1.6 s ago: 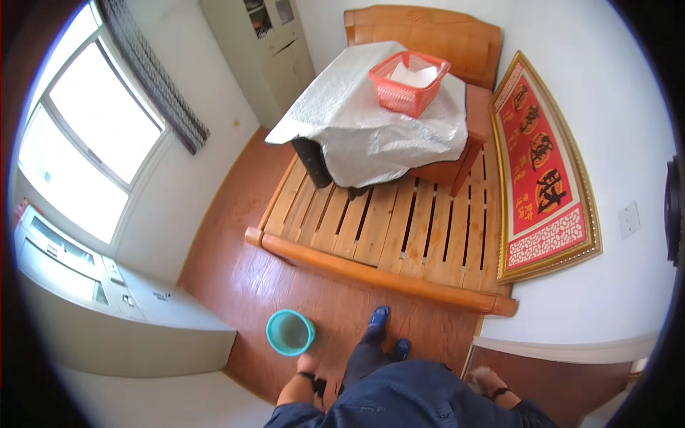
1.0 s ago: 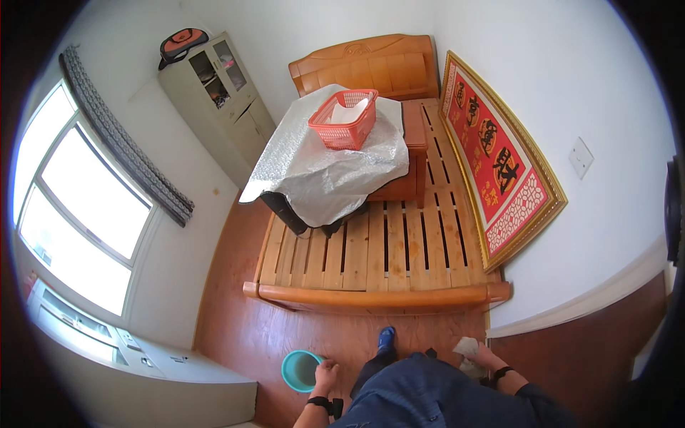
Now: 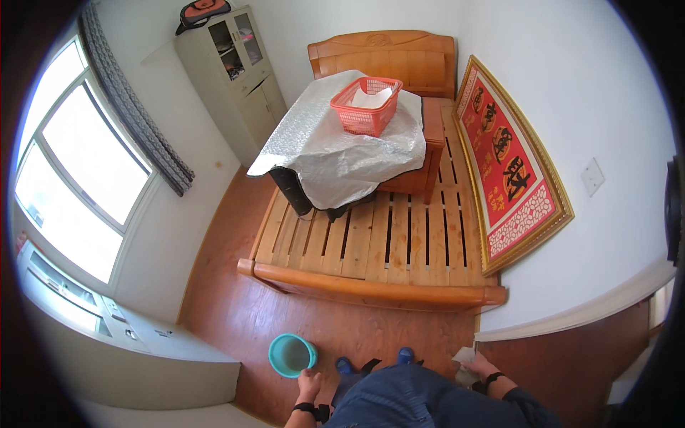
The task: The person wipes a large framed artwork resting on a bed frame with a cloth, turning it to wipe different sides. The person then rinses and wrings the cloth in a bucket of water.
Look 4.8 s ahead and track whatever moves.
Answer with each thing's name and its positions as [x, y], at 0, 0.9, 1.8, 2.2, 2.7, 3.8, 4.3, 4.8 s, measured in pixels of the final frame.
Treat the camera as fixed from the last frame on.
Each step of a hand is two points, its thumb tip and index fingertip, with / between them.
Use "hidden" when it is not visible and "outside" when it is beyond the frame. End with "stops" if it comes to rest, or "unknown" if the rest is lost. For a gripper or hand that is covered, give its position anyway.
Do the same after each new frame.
turquoise plastic bucket: [292, 355] [292, 355] [292, 355] [293, 358] [295, 357] [342, 355] [427, 367] [464, 367]
grey cleaning cloth: [466, 365] [414, 372] [479, 360] [448, 362] [420, 365] [463, 415] outside outside
left hand: [319, 372]/[311, 369] [289, 385]/[285, 384] [285, 364]/[275, 362] [285, 373]/[277, 371] [292, 377]/[298, 379] [343, 352]/[343, 361] [425, 372]/[418, 368] [468, 375]/[459, 372]
right hand: [461, 361]/[467, 351] [406, 373]/[423, 355] [473, 354]/[482, 345] [443, 356]/[451, 348] [413, 365]/[421, 358] [463, 406]/[470, 396] outside/[473, 424] outside

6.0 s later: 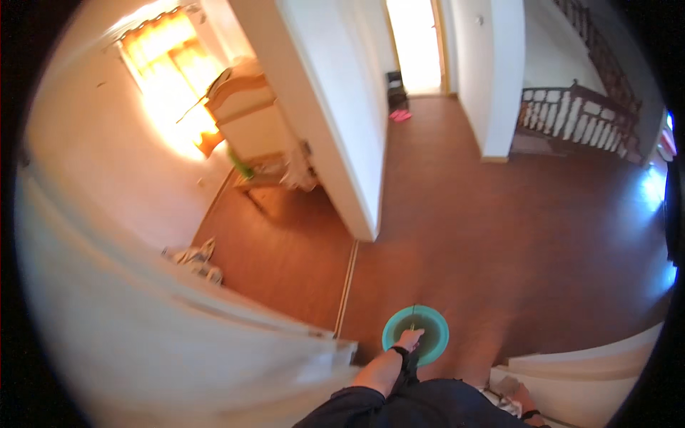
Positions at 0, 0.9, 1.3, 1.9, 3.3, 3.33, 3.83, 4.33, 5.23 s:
turquoise plastic bucket: [415, 335] [384, 282] [389, 273] stops
grey cleaning cloth: [503, 396] [515, 248] [455, 210] [398, 275] [402, 277] [402, 280] [413, 291] [409, 279] [403, 281]
left hand: [422, 326]/[419, 334] [384, 271]/[387, 277] [390, 267]/[393, 272] [379, 302]/[376, 307] [396, 280]/[398, 288] [398, 280]/[396, 290] [400, 291]/[391, 302] [399, 280]/[406, 284] [389, 279]/[399, 277]
right hand: [505, 386]/[510, 379] [515, 251]/[519, 235] [464, 209]/[452, 203] [407, 268]/[397, 263] [405, 275]/[401, 268] [406, 275]/[401, 267] [413, 292]/[416, 293] [402, 275]/[408, 274] [400, 280]/[402, 278]

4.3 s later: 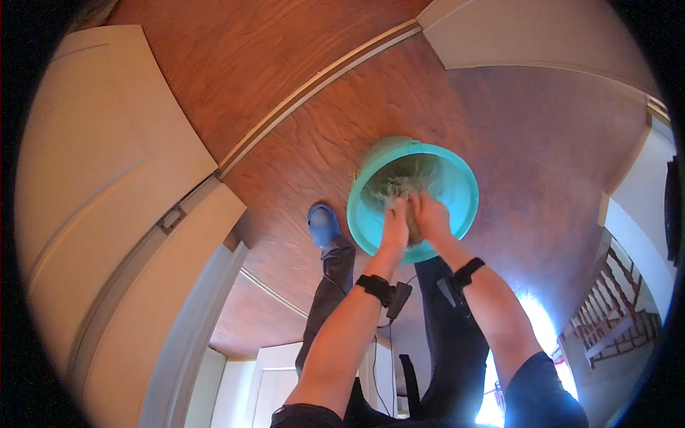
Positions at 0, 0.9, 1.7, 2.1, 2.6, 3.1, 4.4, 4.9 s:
grey cleaning cloth: [411, 212] [400, 227] [406, 199] [400, 222] [393, 196] [401, 216] [408, 186] [422, 235]
left hand: [397, 196]/[398, 200] [387, 175]/[403, 179] [393, 182]/[371, 173] [393, 185]/[414, 192] [395, 204]/[367, 184] [386, 180]/[401, 182] [400, 199]/[394, 180] [423, 264]/[421, 258]
right hand: [410, 195]/[419, 199] [398, 243]/[404, 237] [411, 192]/[413, 179] [389, 223]/[397, 225] [404, 190]/[411, 172] [396, 219]/[401, 212] [432, 214]/[438, 189] [448, 211]/[406, 215]

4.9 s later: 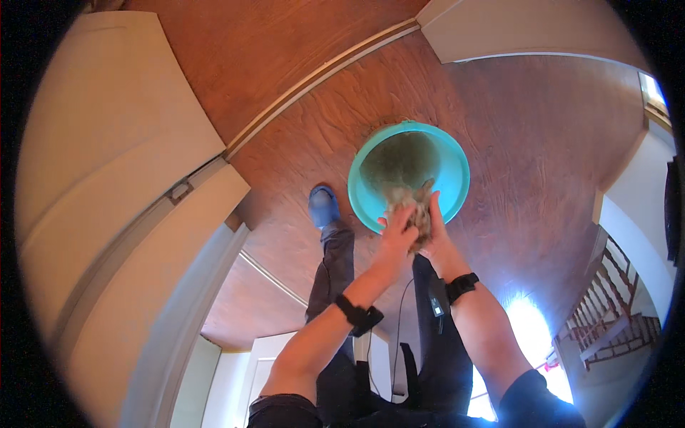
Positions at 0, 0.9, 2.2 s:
grey cleaning cloth: [413, 212] [395, 196] [488, 378]
left hand: [414, 240]/[412, 233] [397, 171]/[393, 168] [512, 332]/[504, 321]
right hand: [438, 190]/[397, 194] [389, 224]/[393, 196] [492, 426]/[460, 378]

